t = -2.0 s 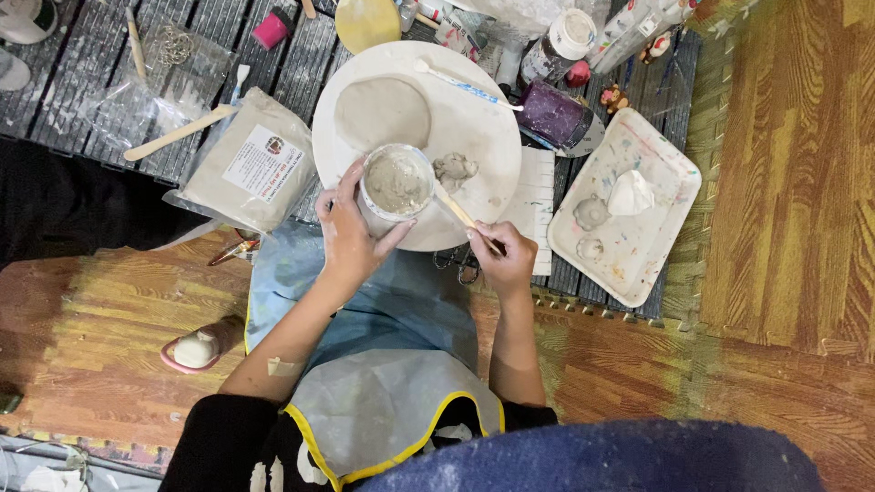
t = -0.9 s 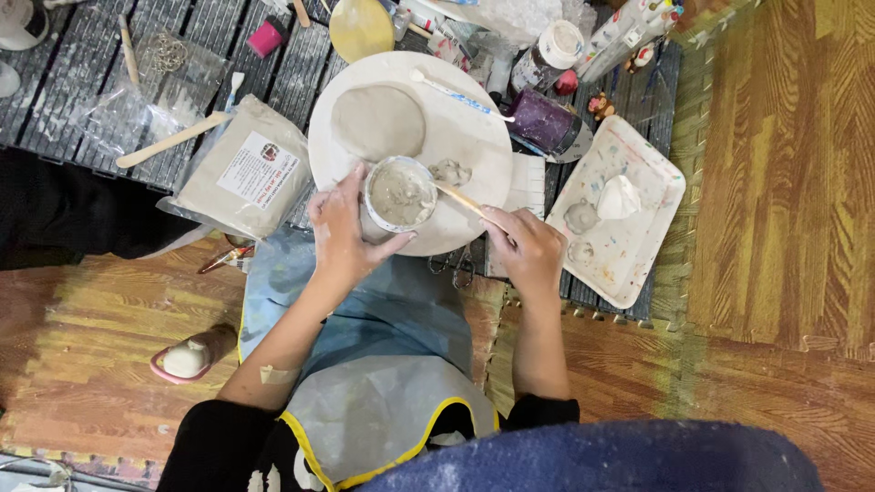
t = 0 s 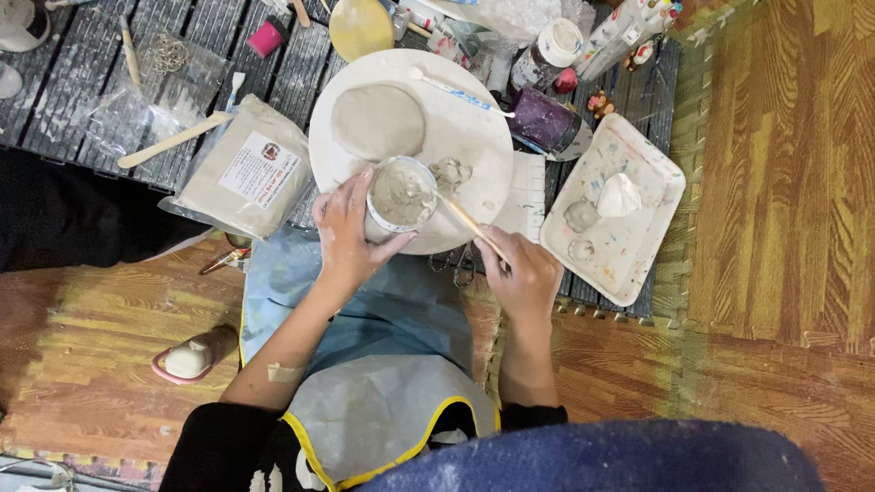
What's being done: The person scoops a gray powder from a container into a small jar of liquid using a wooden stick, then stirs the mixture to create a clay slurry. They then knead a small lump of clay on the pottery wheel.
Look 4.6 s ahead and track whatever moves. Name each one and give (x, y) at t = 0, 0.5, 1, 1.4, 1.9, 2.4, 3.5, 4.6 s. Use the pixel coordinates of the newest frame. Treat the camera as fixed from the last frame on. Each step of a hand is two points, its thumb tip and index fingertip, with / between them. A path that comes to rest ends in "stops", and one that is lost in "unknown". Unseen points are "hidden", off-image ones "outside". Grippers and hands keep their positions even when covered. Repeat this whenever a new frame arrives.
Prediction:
wooden stirring stick: (469, 224) (451, 222) (477, 211) (459, 222) (463, 214) (450, 214) (451, 215) (457, 242)
left hand: (414, 238)/(367, 171) (415, 235)/(369, 172) (398, 232)/(361, 160) (400, 229)/(359, 160) (403, 229)/(363, 163) (403, 227)/(361, 162) (401, 228)/(361, 163) (385, 227)/(358, 170)
right hand: (479, 237)/(488, 226) (468, 247)/(472, 233) (489, 224)/(490, 212) (468, 232)/(467, 221) (475, 229)/(475, 216) (473, 233)/(472, 223) (475, 234)/(474, 224) (473, 248)/(469, 237)

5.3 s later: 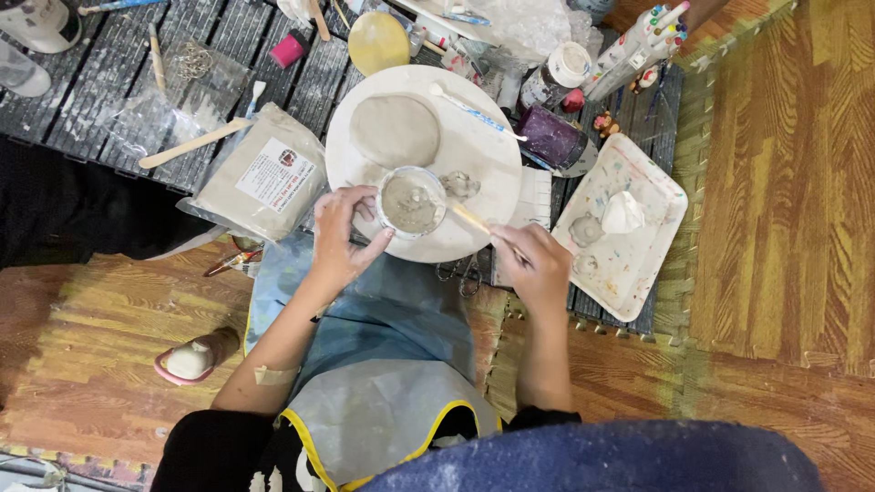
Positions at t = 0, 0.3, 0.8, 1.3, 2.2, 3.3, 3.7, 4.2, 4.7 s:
small white jar of gray clay: (410, 204) (411, 202) (405, 201) (430, 211) (494, 192) (507, 183) (511, 187) (491, 214) (430, 221)
wooden stirring stick: (477, 223) (510, 245) (476, 223) (505, 229) (548, 221) (546, 167) (547, 183) (530, 205) (487, 217)
left hand: (393, 233)/(375, 190) (393, 231)/(375, 191) (405, 237)/(376, 175) (413, 247)/(391, 206) (501, 237)/(468, 176) (488, 241)/(473, 168) (480, 235)/(470, 168) (456, 258)/(442, 197) (448, 264)/(380, 170)
right hand: (497, 236)/(495, 227) (521, 247)/(520, 239) (490, 237)/(493, 226) (521, 246)/(523, 233) (559, 231)/(567, 226) (551, 169)/(559, 164) (555, 184)/(561, 182) (558, 205)/(551, 203) (513, 222)/(512, 212)

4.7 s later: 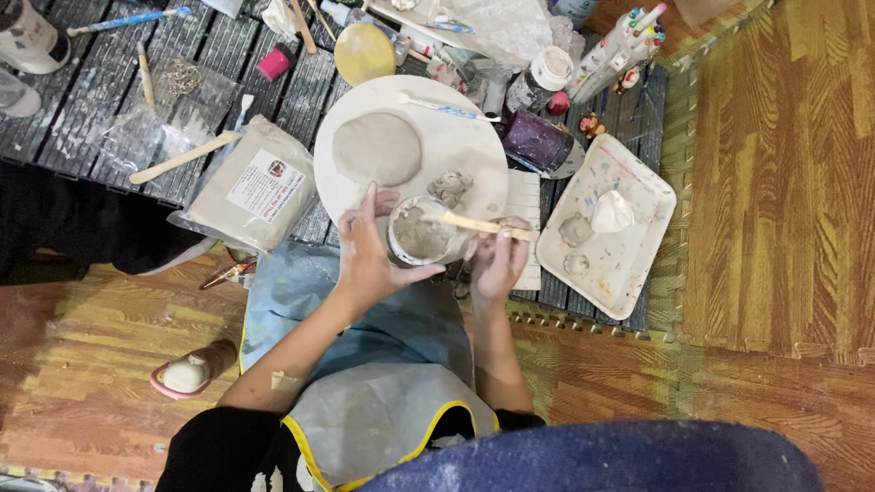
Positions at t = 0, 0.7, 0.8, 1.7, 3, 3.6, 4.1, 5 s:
wooden stirring stick: (479, 225) (479, 218) (477, 217) (444, 201) (488, 218) (460, 212) (478, 214) (498, 237)
left hand: (440, 273)/(371, 183) (425, 268)/(383, 187) (425, 268)/(386, 190) (431, 270)/(385, 197) (431, 272)/(395, 200) (435, 265)/(398, 200) (434, 266)/(397, 200) (440, 269)/(397, 181)
right hand: (504, 231)/(503, 220) (485, 216)/(490, 212) (481, 215)/(487, 211) (461, 197)/(450, 198) (540, 203)/(518, 225) (483, 203)/(477, 218) (517, 207)/(498, 219) (514, 251)/(508, 241)

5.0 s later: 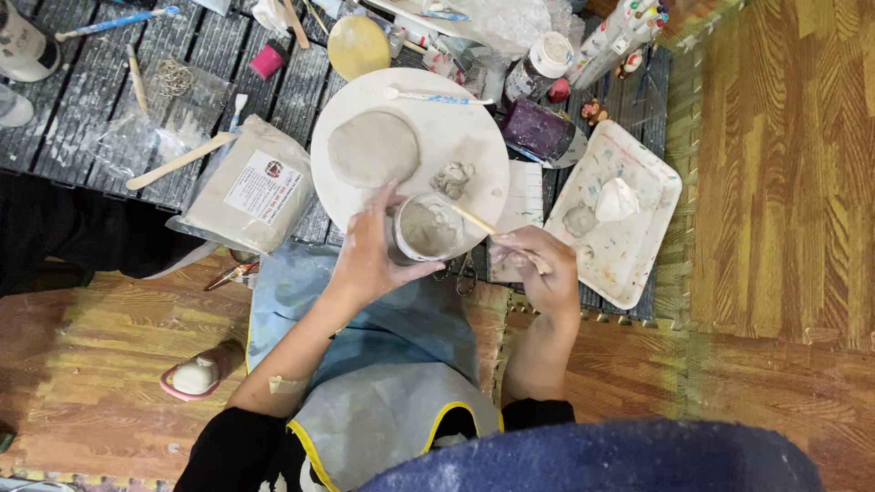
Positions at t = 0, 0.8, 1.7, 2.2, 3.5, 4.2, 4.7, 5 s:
small white jar of gray clay: (428, 230) (459, 225) (453, 232) (447, 229) (420, 219) (418, 216) stops
wooden stirring stick: (495, 234) (528, 239) (507, 219) (500, 213) (460, 212) (446, 224) (475, 207) (478, 214)
left hand: (438, 267)/(390, 179) (477, 262)/(432, 190) (471, 263)/(427, 198) (465, 263)/(422, 203) (433, 253)/(391, 195) (432, 249)/(393, 196) stops
right hand: (512, 248)/(505, 237) (544, 228)/(538, 229) (504, 215)/(508, 216) (513, 217)/(513, 213) (464, 211)/(468, 204) (454, 216)/(451, 214) (482, 213)/(484, 208) (486, 215)/(486, 211)

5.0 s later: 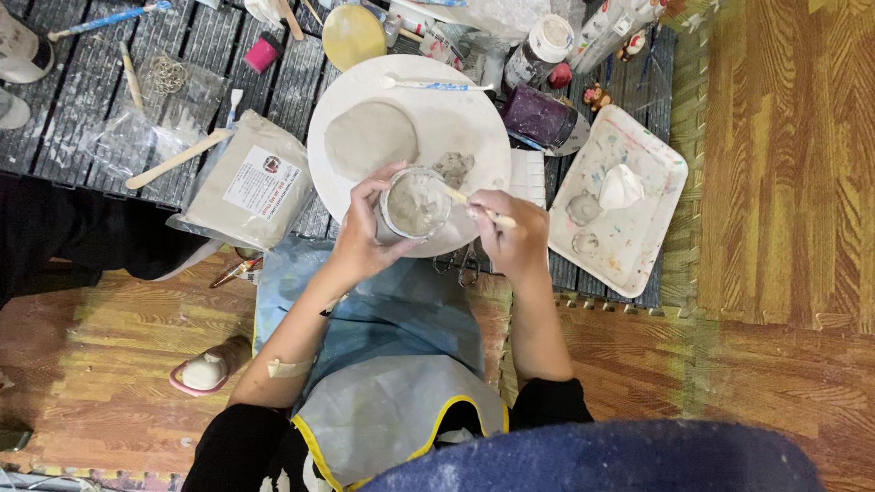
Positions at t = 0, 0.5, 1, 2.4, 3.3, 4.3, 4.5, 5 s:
small white jar of gray clay: (414, 205) (419, 208) (421, 205) (418, 202) (419, 204) (342, 131) stops
wooden stirring stick: (474, 206) (477, 200) (455, 216) (453, 229) (510, 209) (468, 208) (456, 218) (441, 217)
small rough lump of gray clay: (453, 168) (453, 168) (453, 168) (453, 168) (453, 168) (453, 168) (453, 168) (407, 196)
left hand: (425, 239)/(389, 185) (428, 239)/(395, 188) (428, 238)/(395, 187) (426, 236)/(393, 187) (429, 238)/(388, 185) (389, 210)/(356, 168) (428, 218)/(406, 166) (418, 216)/(381, 170)
right hand: (483, 207)/(483, 203) (485, 206)/(472, 201) (455, 223)/(460, 210) (465, 222)/(469, 240) (526, 204)/(523, 217) (469, 217)/(480, 222) (452, 232)/(467, 233) (441, 243)/(456, 233)

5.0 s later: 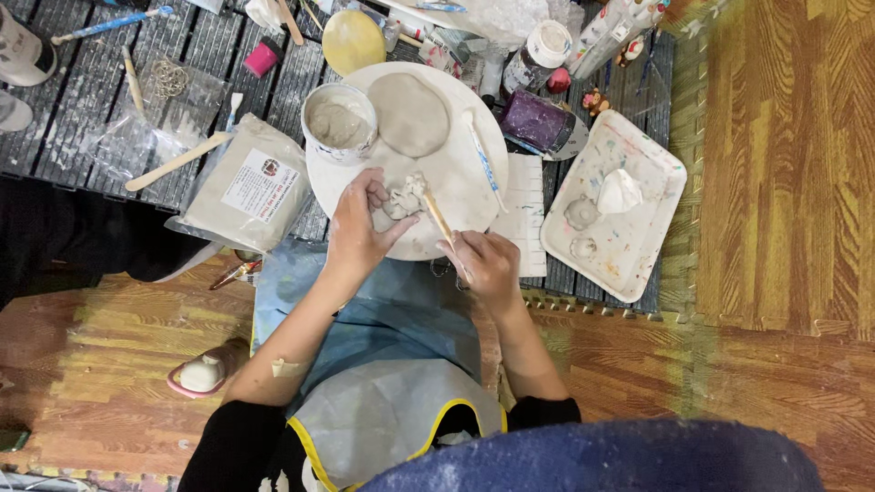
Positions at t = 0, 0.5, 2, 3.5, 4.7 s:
wooden stirring stick: (439, 220) (428, 224) (376, 128) stops
small rough lump of gray clay: (402, 200) (394, 202) (382, 205) (431, 193) (406, 222)
left hand: (416, 219)/(379, 173) (414, 221)/(389, 195) (406, 223)/(381, 196) (382, 226)/(384, 198) (427, 251)/(403, 186)
right hand: (440, 246)/(455, 236) (439, 252)/(433, 244) (442, 158)/(439, 139) (448, 199)/(453, 174) (412, 239)/(432, 191)

